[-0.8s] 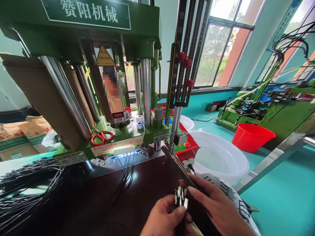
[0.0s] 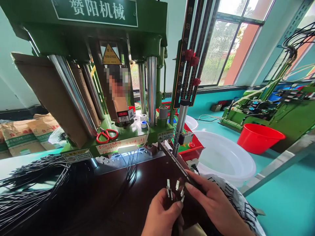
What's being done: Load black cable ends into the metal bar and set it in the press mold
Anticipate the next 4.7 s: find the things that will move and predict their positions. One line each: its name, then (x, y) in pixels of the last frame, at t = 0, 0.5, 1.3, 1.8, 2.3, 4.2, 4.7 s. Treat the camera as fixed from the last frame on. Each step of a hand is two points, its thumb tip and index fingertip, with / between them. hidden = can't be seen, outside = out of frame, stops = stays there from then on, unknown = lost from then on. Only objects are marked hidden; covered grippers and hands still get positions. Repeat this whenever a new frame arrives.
long metal bar: (179, 167) (176, 180) (172, 182) (174, 180) (173, 180) (166, 178) (168, 180)
bunch of black cables with metal plugs: (175, 199) (166, 195) (166, 194) (154, 193) (161, 191) (161, 193) (151, 190)
left hand: (183, 201)/(178, 201) (182, 198)/(175, 200) (182, 202)/(177, 203) (163, 188)/(163, 190) (174, 192)/(170, 199) (172, 190)/(167, 198) (149, 174)/(152, 177)
right hand: (188, 185)/(182, 171) (183, 182)/(175, 177) (179, 189)/(171, 179) (180, 186)/(174, 178) (179, 185)/(172, 180) (174, 194)/(169, 181) (174, 192)/(170, 182)

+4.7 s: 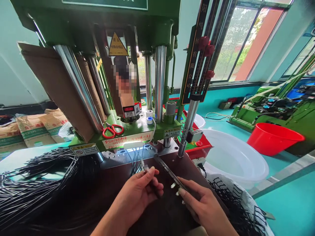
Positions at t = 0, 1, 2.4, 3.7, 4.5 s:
left hand: (155, 171)/(158, 174) (167, 180)/(164, 185) (160, 172)/(156, 179) (147, 164)/(149, 170) (156, 171)/(154, 177)

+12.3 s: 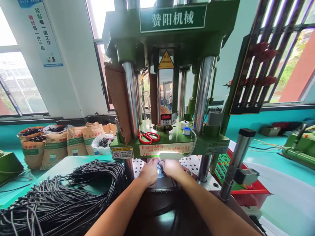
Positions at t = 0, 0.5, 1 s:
left hand: (154, 170)/(159, 160) (159, 168)/(160, 161) (160, 165)/(161, 161)
right hand: (163, 161)/(165, 160) (174, 165)/(173, 164) (169, 162)/(170, 160)

